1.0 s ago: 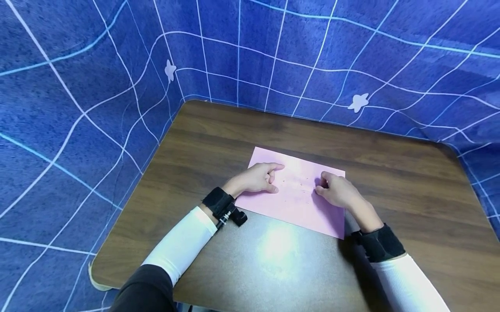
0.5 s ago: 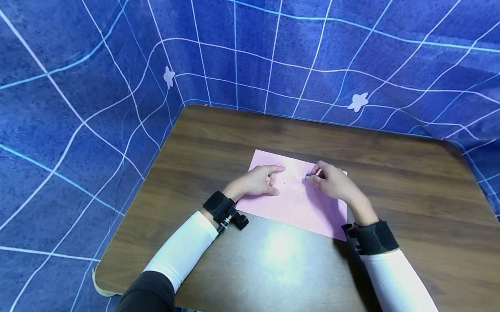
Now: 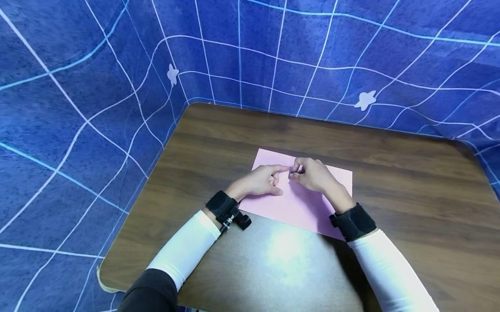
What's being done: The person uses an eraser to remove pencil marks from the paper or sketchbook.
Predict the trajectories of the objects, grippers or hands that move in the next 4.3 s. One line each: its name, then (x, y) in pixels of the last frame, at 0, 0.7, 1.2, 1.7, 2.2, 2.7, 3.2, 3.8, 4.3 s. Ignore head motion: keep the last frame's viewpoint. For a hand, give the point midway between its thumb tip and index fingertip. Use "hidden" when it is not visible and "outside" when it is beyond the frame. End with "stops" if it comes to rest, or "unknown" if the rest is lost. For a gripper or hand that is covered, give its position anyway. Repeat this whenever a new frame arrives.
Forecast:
small dark-sleeved eraser: (295, 172) (295, 176) (307, 176) (286, 175) (316, 175) (304, 176) (316, 175) (302, 174) (313, 172)
right hand: (286, 176) (287, 178) (298, 179) (276, 178) (307, 177) (299, 176) (307, 178) (300, 175) (309, 173)

